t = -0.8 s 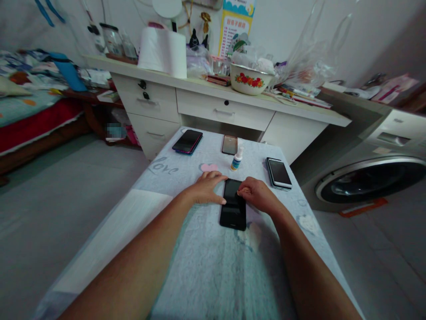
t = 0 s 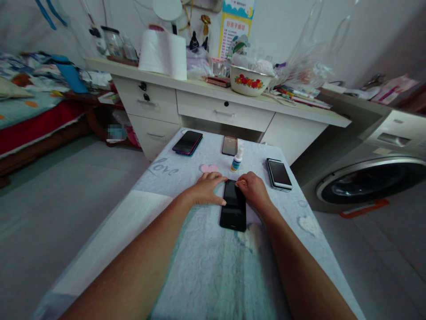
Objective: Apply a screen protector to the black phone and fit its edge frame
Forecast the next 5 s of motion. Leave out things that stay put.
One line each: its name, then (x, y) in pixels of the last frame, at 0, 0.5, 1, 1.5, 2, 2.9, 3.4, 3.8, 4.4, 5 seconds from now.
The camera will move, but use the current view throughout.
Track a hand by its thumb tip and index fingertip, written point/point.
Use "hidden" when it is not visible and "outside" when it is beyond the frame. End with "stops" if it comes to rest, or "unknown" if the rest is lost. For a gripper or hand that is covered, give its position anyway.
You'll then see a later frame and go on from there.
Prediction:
small thin cotton swab: (238, 183) (233, 189) (239, 210) (241, 190) hidden hidden hidden hidden hidden hidden
right hand: (238, 182)/(238, 183) (234, 188)/(231, 189) (240, 212)/(238, 213) (242, 190)/(240, 190) (244, 184)/(243, 185) (246, 183)/(245, 184) (242, 179)/(240, 181) (232, 177)/(230, 180) (227, 190)/(225, 193) (227, 190)/(224, 193)

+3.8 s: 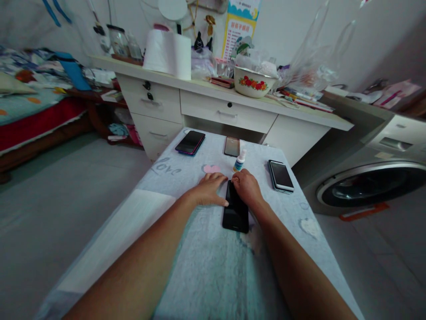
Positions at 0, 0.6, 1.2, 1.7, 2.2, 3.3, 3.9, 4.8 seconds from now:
small thin cotton swab: hidden hidden hidden hidden hidden (240, 186) (237, 199) (243, 182)
right hand: (235, 178)/(232, 181) (230, 191)/(227, 193) (229, 191)/(227, 194) (229, 186)/(228, 188) (232, 179)/(230, 181) (241, 185)/(239, 186) (237, 200)/(235, 200) (243, 181)/(242, 182)

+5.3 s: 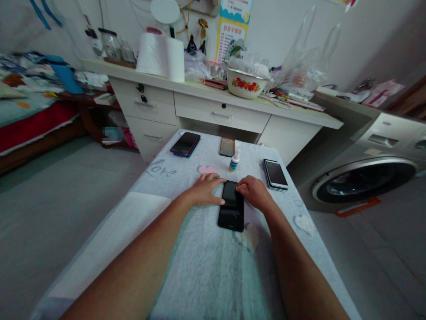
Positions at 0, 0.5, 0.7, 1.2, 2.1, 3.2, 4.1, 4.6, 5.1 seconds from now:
small thin cotton swab: (238, 188) (236, 200) (237, 195) (238, 192) (239, 187) (242, 193) (242, 197) hidden hidden
right hand: (239, 188)/(237, 188) (236, 201)/(235, 203) (237, 195)/(236, 196) (242, 183)/(241, 184) (240, 186)/(239, 186) (244, 193)/(242, 194) (243, 197)/(242, 198) (244, 184)/(243, 185) (240, 181)/(238, 182)

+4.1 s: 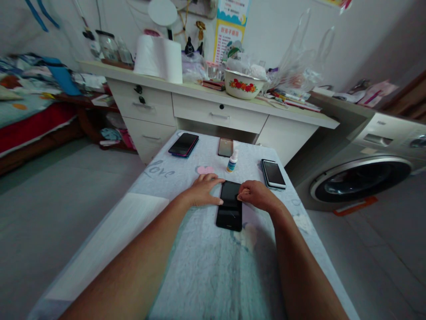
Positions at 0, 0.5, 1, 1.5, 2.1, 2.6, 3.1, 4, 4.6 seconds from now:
right hand: (241, 197)/(240, 198) (242, 184)/(241, 185) (238, 181)/(236, 182) (229, 178)/(229, 181) (241, 182)/(239, 183) (230, 177)/(228, 178) (228, 176)/(226, 178) (225, 176)/(223, 179) (223, 181)/(222, 183)

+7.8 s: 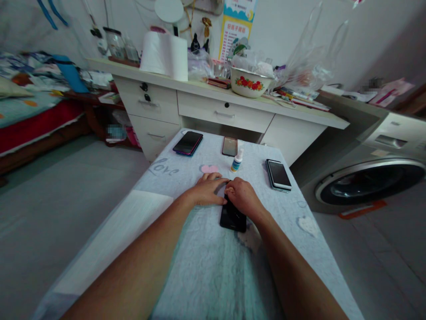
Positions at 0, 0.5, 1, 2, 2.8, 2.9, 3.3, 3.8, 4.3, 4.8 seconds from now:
small thin cotton swab: hidden hidden hidden (232, 191) (234, 181) (235, 180) hidden hidden hidden hidden
right hand: (229, 189)/(226, 192) (229, 190)/(227, 192) (227, 189)/(225, 193) (234, 190)/(232, 191) (235, 180)/(233, 181) (236, 178)/(234, 180) (233, 183)/(230, 186) (230, 185)/(227, 188) (233, 179)/(231, 181) (240, 179)/(239, 180)

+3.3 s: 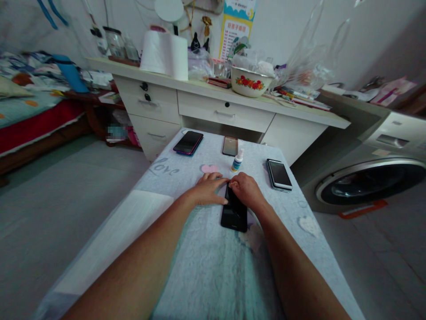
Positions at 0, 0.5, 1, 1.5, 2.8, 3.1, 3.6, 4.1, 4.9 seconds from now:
small thin cotton swab: hidden hidden hidden hidden (234, 190) (239, 184) (241, 198) (240, 211) (243, 195)
right hand: (233, 183)/(230, 185) (231, 185)/(228, 188) (233, 179)/(232, 181) (241, 179)/(239, 180) (235, 189)/(233, 191) (240, 183)/(239, 185) (241, 198)/(240, 199) (241, 213)/(239, 215) (244, 196)/(243, 196)

